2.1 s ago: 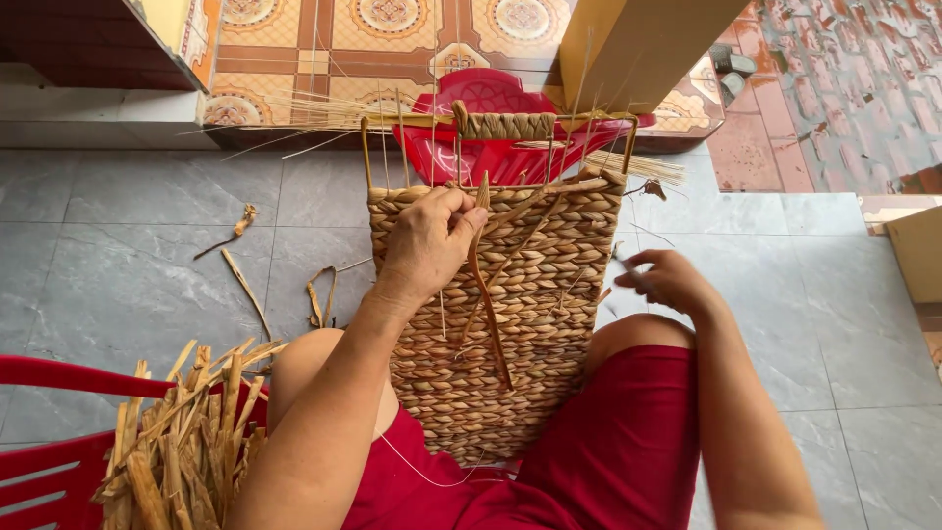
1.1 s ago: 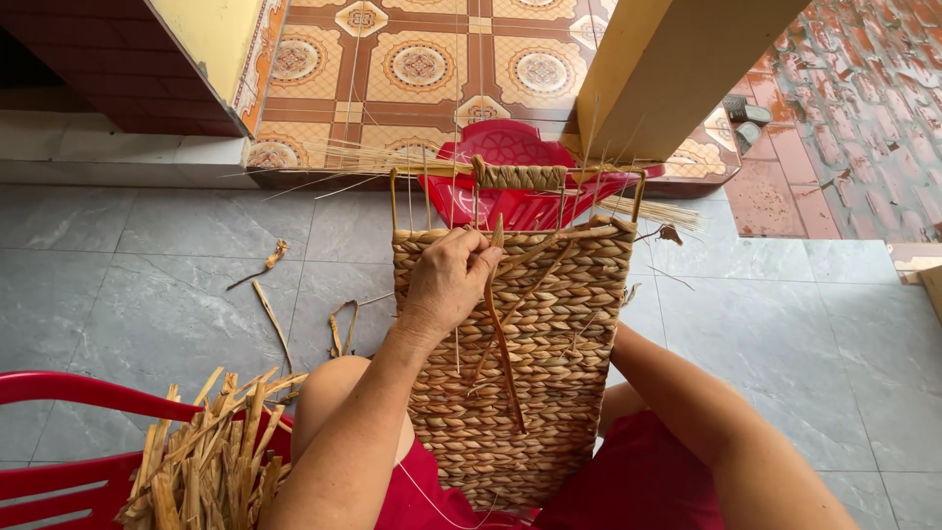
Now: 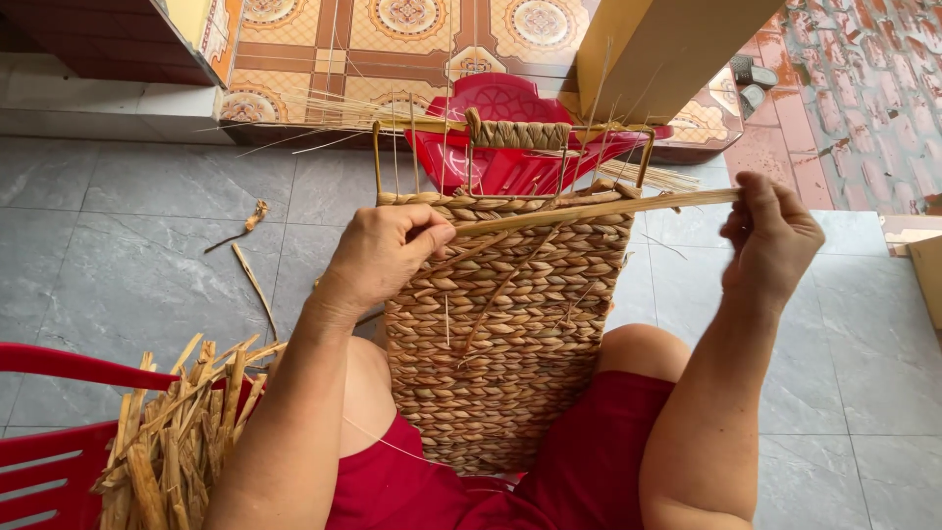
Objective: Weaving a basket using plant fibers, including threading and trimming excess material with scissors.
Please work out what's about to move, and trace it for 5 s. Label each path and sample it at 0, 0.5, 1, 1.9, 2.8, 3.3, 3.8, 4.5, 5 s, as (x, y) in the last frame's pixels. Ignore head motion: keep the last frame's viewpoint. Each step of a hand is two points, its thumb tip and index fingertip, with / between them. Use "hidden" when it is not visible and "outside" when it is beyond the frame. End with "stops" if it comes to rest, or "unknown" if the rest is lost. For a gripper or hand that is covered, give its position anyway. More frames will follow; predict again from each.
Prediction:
long flat dried fiber strand: (589, 211) (546, 226) (550, 236) (549, 286) (545, 261) (556, 267) (565, 267) (566, 270) (558, 255)
left hand: (454, 231)/(457, 231) (491, 205)/(490, 195) (496, 164)/(488, 175) (465, 200)/(462, 199) (451, 187)/(455, 190) (446, 191)/(441, 189) (460, 181)/(453, 182) (466, 198)/(461, 192) (461, 197)/(455, 193)
right hand: (751, 178)/(749, 171) (533, 232)/(534, 226) (532, 226)/(535, 231) (494, 215)/(496, 203) (496, 215)/(502, 209) (483, 212)/(488, 202) (503, 205)/(510, 198) (492, 213)/(498, 194) (485, 198)/(486, 179)

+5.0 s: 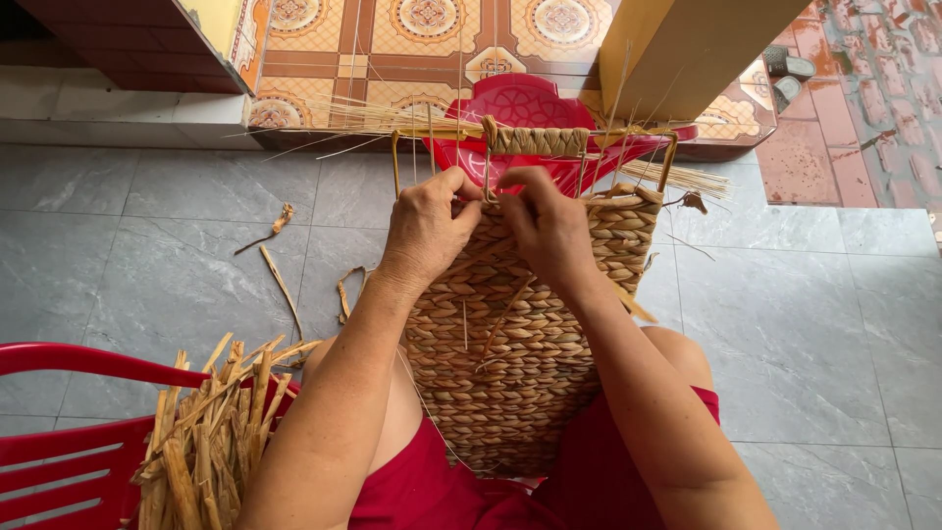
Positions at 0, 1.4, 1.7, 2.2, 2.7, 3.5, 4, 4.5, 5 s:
woven basket panel with handle: (520, 314) (523, 312) (524, 312) (517, 314) (517, 319) (520, 322) (515, 317) (507, 328) (508, 330)
long flat dried fiber strand: (574, 258) (559, 240) (571, 253) (585, 251) (544, 233) (569, 226) (503, 204) (506, 212) (522, 253)
left hand: (477, 199)/(471, 195) (476, 188)/(475, 181) (471, 196)/(463, 199) (475, 205)/(483, 198) (494, 202)/(492, 197) (501, 208)/(499, 202) (496, 205)/(493, 198) (489, 219)/(484, 213) (484, 253)/(479, 248)
right hand: (501, 200)/(503, 181) (521, 206)/(519, 196) (512, 199)/(518, 194) (521, 210)/(526, 202) (550, 240)/(553, 238) (570, 189)/(560, 163) (522, 194)/(524, 182) (529, 197)/(535, 186) (722, 119)/(710, 87)

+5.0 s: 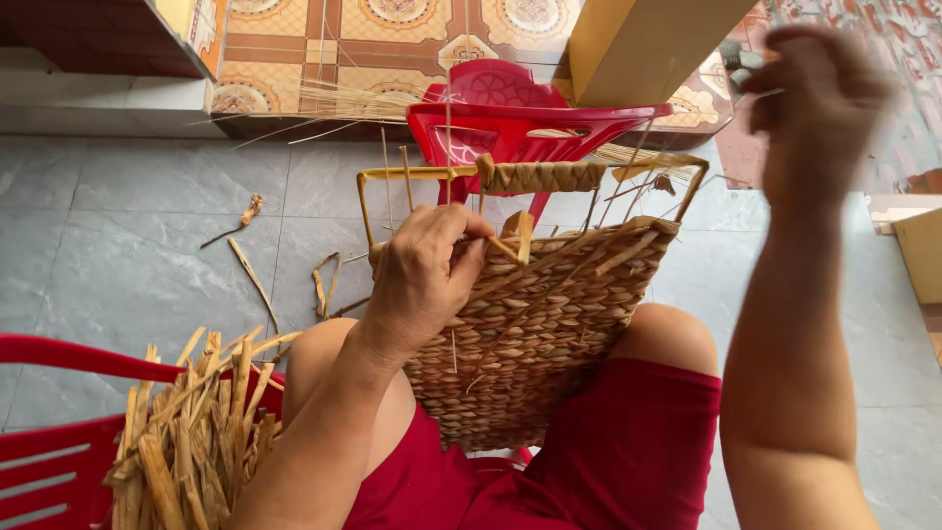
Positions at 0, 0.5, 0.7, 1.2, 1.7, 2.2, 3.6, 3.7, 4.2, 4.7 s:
woven basket panel with handle: (512, 317) (519, 317) (525, 321) (529, 320) (534, 313) (535, 316) (519, 312) (520, 314) (518, 319) (520, 326)
long flat dried fiber strand: (524, 238) (512, 215) (531, 229) (517, 146) (525, 124) (515, 124) (491, 278) (491, 274) (466, 334) (618, 273)
left hand: (484, 239)/(480, 234) (485, 241)/(467, 228) (486, 248)/(467, 241) (486, 253)/(471, 243) (476, 287)/(494, 253) (476, 286)/(493, 253) (500, 291)/(484, 292) (499, 290)/(480, 293) (460, 386)/(453, 395) (495, 271)/(494, 247)
right hand: (712, 101)/(700, 69) (531, 239)/(493, 206) (545, 201)/(535, 198) (511, 174)/(500, 179) (514, 185)/(489, 190) (495, 217)/(489, 214) (498, 259)/(501, 213) (502, 250)/(508, 222) (511, 248)/(507, 235) (566, 266)/(558, 244)

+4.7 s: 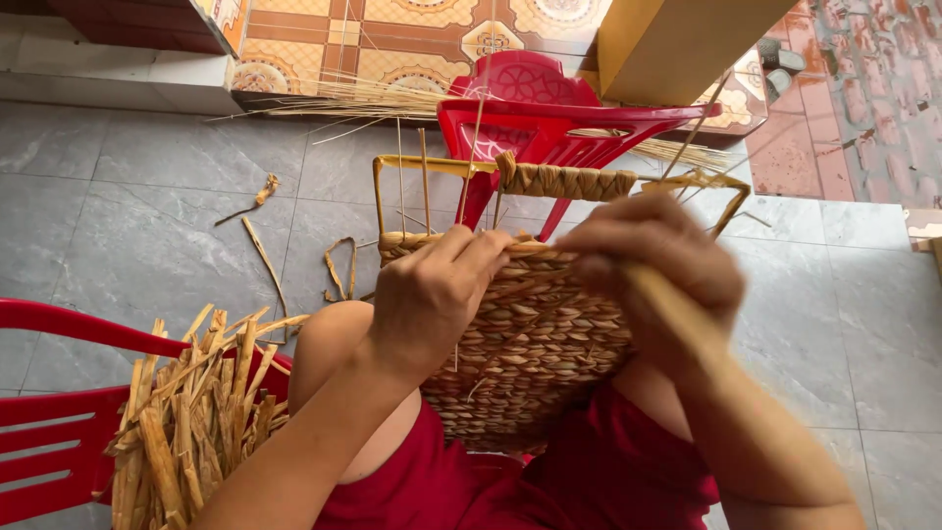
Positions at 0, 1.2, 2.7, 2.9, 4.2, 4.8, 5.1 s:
woven basket panel with handle: (530, 321) (538, 308) (517, 294) (517, 294) (540, 295) stops
long flat dried fiber strand: (633, 272) (489, 257) (584, 123) (587, 114) (524, 125) (520, 112) (513, 114)
red plastic chair: (542, 122) (542, 122) (540, 96) (544, 96) (549, 113) stops
left hand: (505, 263)/(505, 238) (498, 234)/(485, 222) (472, 135)/(496, 67) (484, 95)/(502, 72) (492, 249)/(509, 220) (493, 256)/(511, 227) (494, 259)/(506, 230)
right hand: (578, 262)/(570, 238) (516, 183)/(504, 190) (598, 125)/(581, 79) (587, 119)/(579, 79) (520, 170)/(501, 182) (517, 195)/(501, 198) (514, 214)/(495, 209)

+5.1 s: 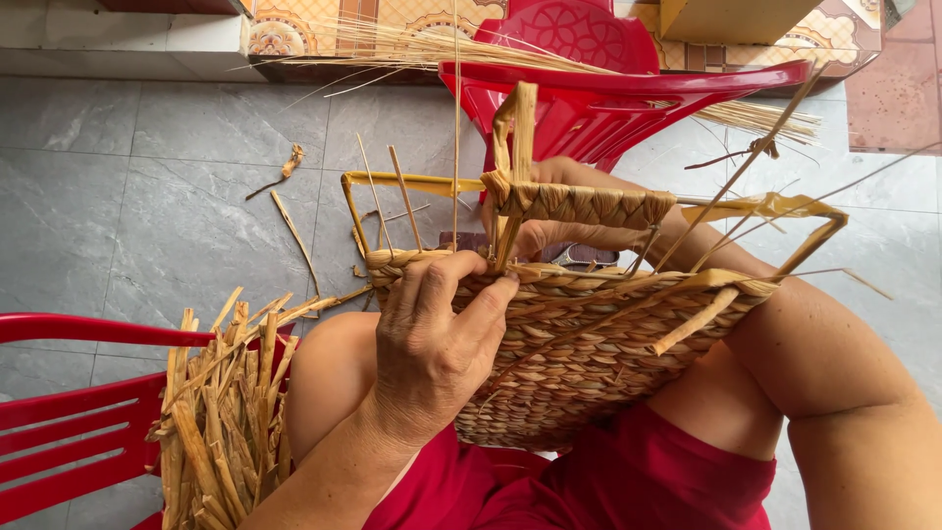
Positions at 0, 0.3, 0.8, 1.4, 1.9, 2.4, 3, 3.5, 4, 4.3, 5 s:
woven basket panel with handle: (556, 334) (557, 339) (544, 342) (535, 360) (536, 364) (533, 369) (543, 353) stops
long flat dried fiber strand: (520, 118) (548, 134) (511, 307) (504, 299) (839, 378) (458, 102) (351, 364) (447, 318) (494, 266) (496, 251) (516, 234)
left hand: (496, 305)/(508, 276) (515, 292)/(488, 278) (496, 305)/(485, 278) (478, 289)/(495, 267) (501, 309)/(498, 285) (487, 283)/(488, 273) (495, 292)/(481, 278) (498, 287)/(477, 277) (486, 290)/(469, 284) (492, 284)/(473, 281) (500, 297)/(485, 295)
right hand: (521, 248)/(501, 235) (519, 260)/(494, 238) (689, 125)/(654, 123) (513, 334)/(507, 310) outside (786, 44)/(756, 82) (523, 259)/(491, 238) (503, 210)/(476, 224) (488, 197)/(477, 216) (502, 180)/(491, 176) (584, 154)/(585, 139)

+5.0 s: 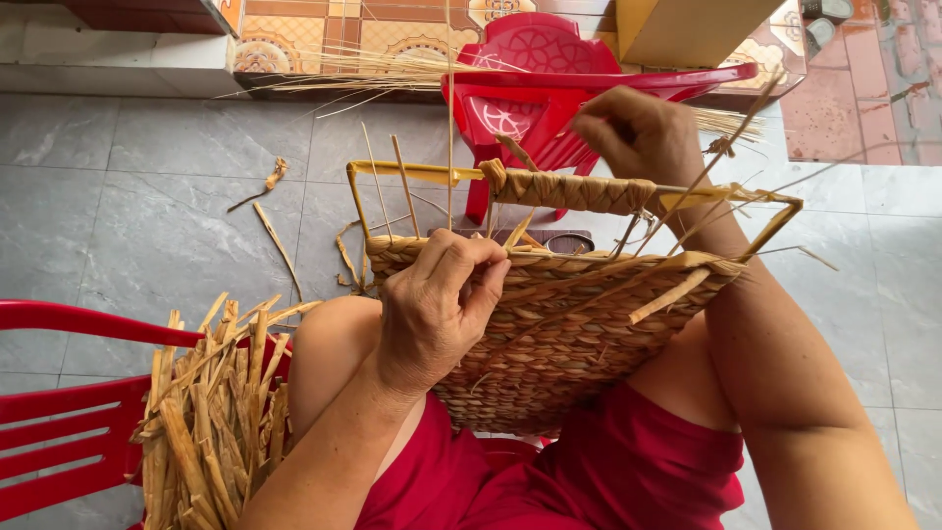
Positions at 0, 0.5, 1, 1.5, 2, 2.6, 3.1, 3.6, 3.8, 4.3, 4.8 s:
woven basket panel with handle: (545, 317) (543, 314) (541, 312) (541, 313) (540, 314) (543, 318) (543, 323) (523, 321) (524, 324) (521, 345) (519, 345)
long flat dried fiber strand: (518, 199) (564, 156) (564, 134) (546, 147) (536, 149) (541, 137) (510, 158) (520, 242) (525, 244) (506, 434) (605, 107)
left hand: (503, 258)/(492, 252) (509, 272)/(510, 258) (515, 275)/(515, 258) (517, 276)/(516, 263) (515, 275)/(514, 261) (517, 274)/(516, 263) (527, 279)/(506, 271) (492, 259)/(489, 236) (497, 250)/(497, 222) (501, 256)/(511, 238) (518, 276)/(521, 236)
right hand: (571, 142)/(571, 131) (571, 148)/(554, 170) (568, 125)/(548, 126) (541, 181)/(525, 181) (529, 210)/(511, 205) (525, 219)/(517, 205) (514, 251)/(487, 218) (703, 155)/(678, 148) (748, 235)/(740, 220) (529, 527)/(521, 504) (724, 6)/(720, 17)

